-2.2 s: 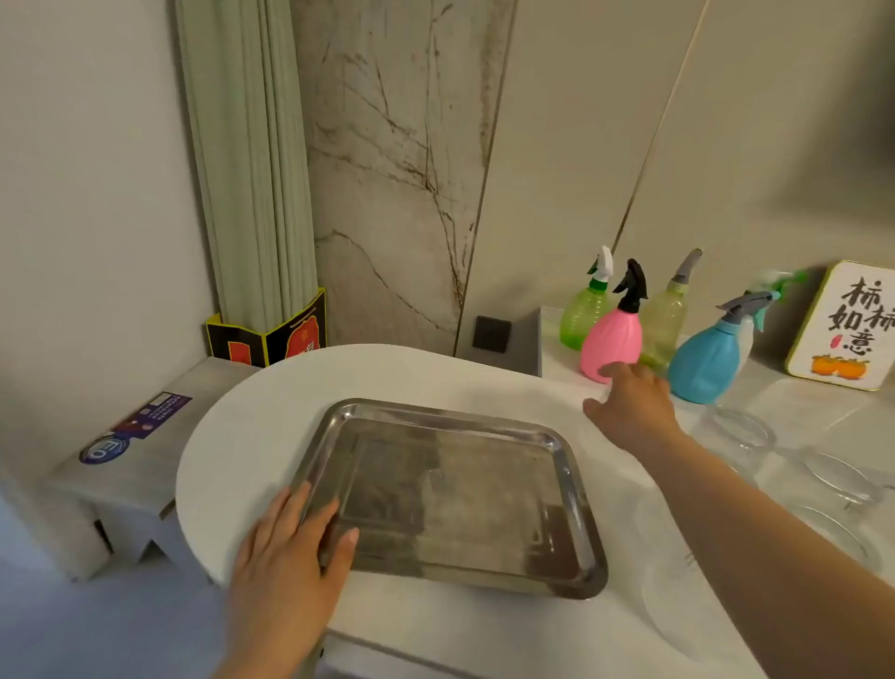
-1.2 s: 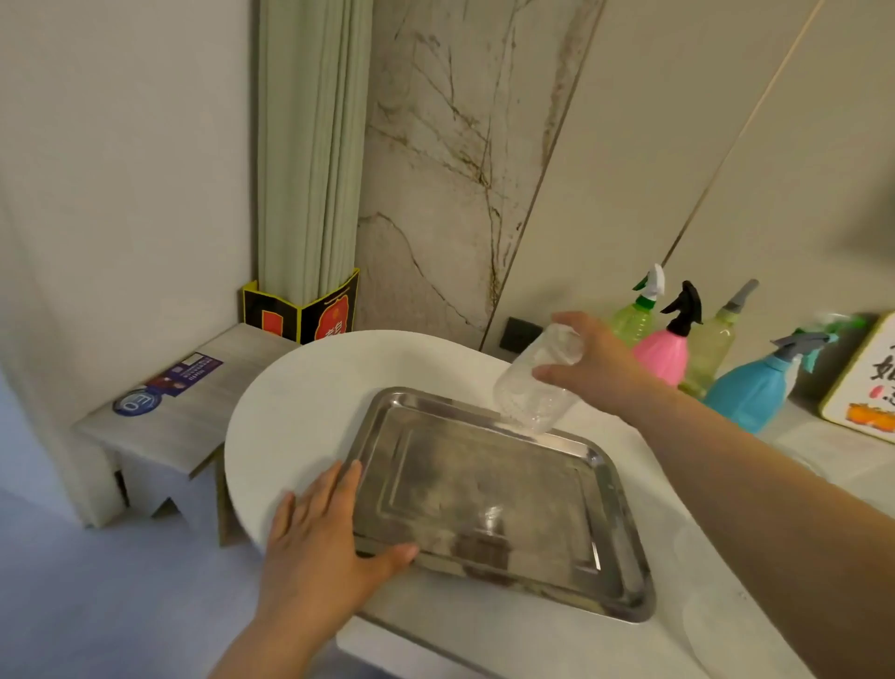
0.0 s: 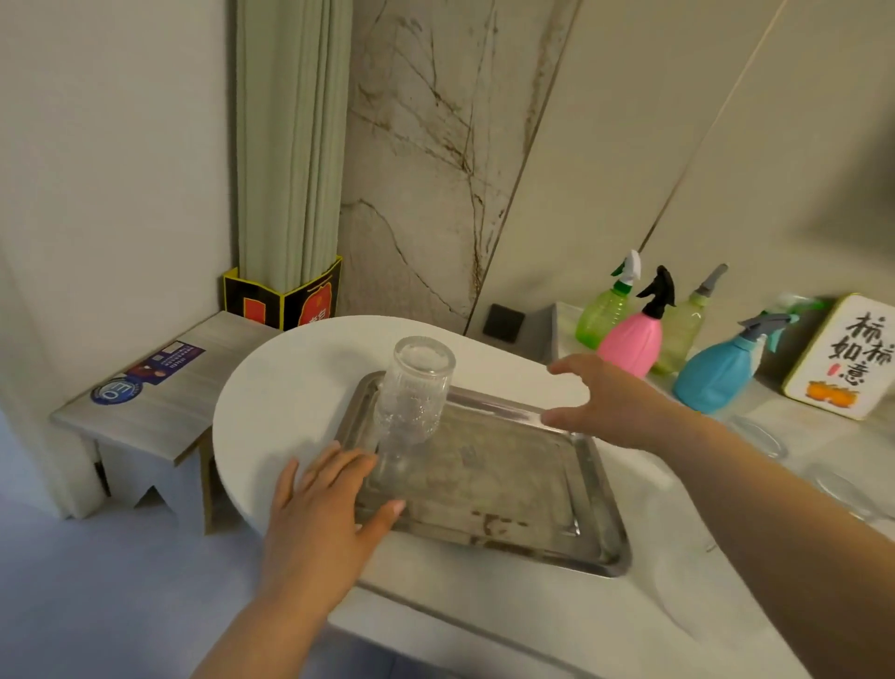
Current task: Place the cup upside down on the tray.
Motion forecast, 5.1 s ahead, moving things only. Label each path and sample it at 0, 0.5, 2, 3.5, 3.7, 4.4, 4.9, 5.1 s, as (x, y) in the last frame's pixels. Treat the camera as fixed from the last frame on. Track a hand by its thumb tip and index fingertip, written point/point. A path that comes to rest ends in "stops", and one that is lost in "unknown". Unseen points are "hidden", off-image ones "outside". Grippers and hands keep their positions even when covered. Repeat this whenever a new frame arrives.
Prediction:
clear ribbed glass cup: (699, 581) (699, 581) (497, 423) (503, 412) stops
clear ribbed glass cup: (671, 515) (671, 515) (671, 515) (716, 507) (695, 494) (583, 441) (562, 432) (560, 431)
left hand: (403, 485)/(376, 434) (434, 561)/(411, 540) (423, 523)/(408, 526) (499, 554)/(455, 539) (499, 554)/(453, 540) (487, 564)/(450, 540) (475, 571)/(450, 542) (483, 566)/(449, 543)
right hand: (531, 413)/(535, 360) (692, 556)/(708, 479) (479, 411)/(488, 354) (694, 505)/(695, 440) (682, 492)/(679, 421) (563, 434)/(566, 372) (550, 424)/(557, 366) (548, 426)/(558, 366)

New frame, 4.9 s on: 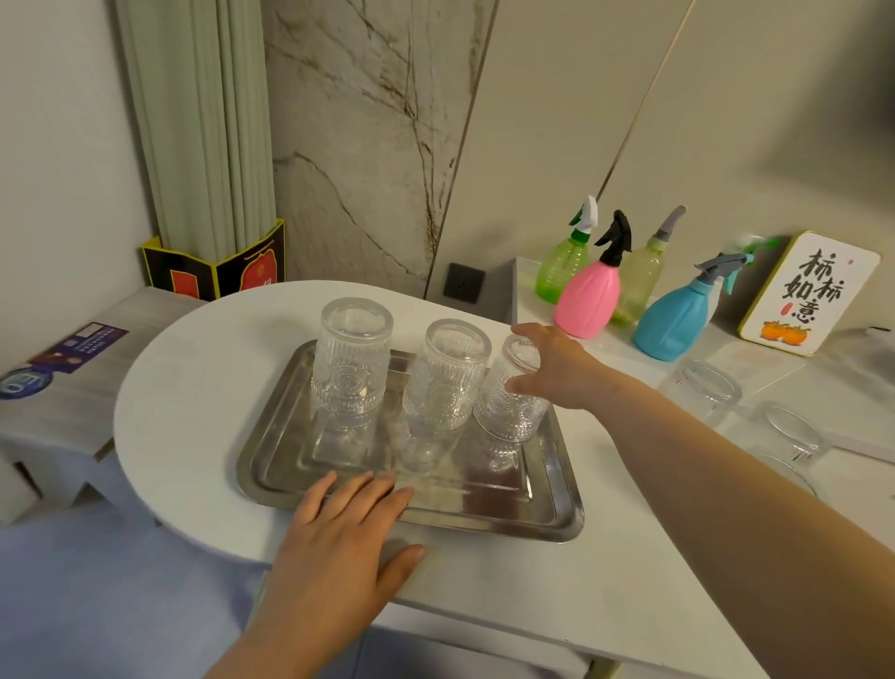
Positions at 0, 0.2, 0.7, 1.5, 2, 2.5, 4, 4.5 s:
clear ribbed glass cup: (776, 479) (776, 479) (776, 479) (783, 533) (619, 444) (312, 412) (330, 419) (330, 419)
left hand: (418, 546)/(396, 516) (426, 541)/(394, 518) (439, 529)/(397, 512) (446, 544)/(395, 519) (297, 497)/(262, 437) (307, 483)/(253, 410) (570, 500)/(516, 526) (566, 504)/(515, 529)
right hand: (500, 383)/(508, 322) (498, 386)/(509, 321) (662, 442)/(674, 378) (719, 481)/(749, 434) (581, 411)/(602, 334) (297, 399)/(321, 320) (720, 370)/(751, 330) (673, 391)/(698, 355)

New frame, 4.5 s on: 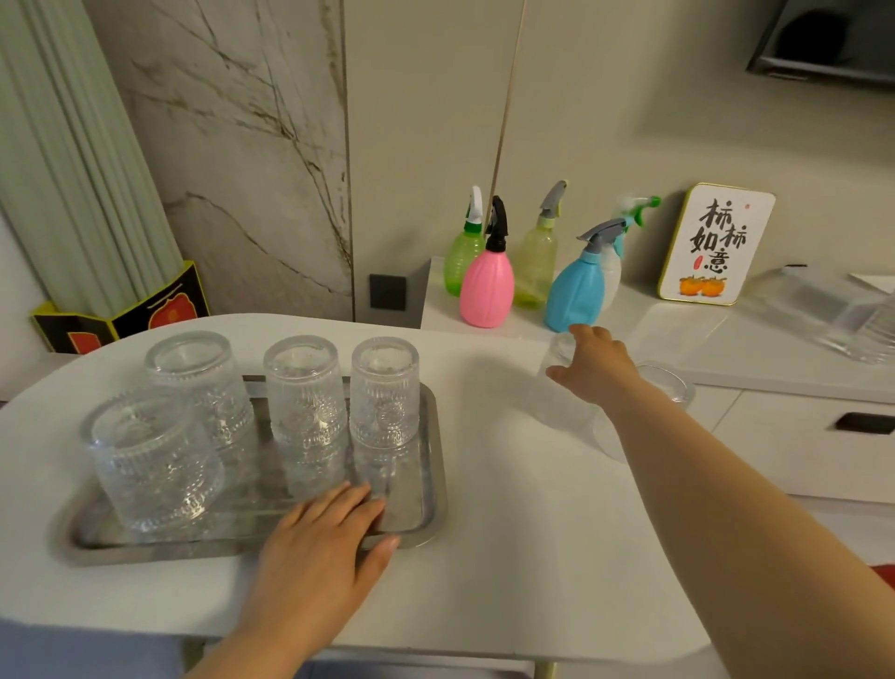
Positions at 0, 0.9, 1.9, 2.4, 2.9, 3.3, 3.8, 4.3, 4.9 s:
clear ribbed glass cup: (564, 381) (394, 408) (286, 460) stops
clear ribbed glass cup: (646, 406) (646, 406) (646, 406) (646, 406) (633, 415) (562, 404) (350, 456) (348, 468) (360, 463)
left hand: (401, 506)/(383, 538) (212, 544)/(231, 559) (233, 604)/(256, 568) (420, 572)/(400, 540) (412, 569)/(399, 546) (363, 601)/(347, 567) (122, 565)/(78, 501) (140, 522)/(87, 469) (158, 528)/(63, 470)
right hand: (545, 366)/(571, 326) (366, 393)/(368, 323) (302, 427)/(311, 366) (605, 388)/(650, 340) (613, 396)/(660, 350) (547, 397)/(571, 316) (341, 456)/(353, 352) (336, 469)/(351, 381) (412, 360)/(369, 363)

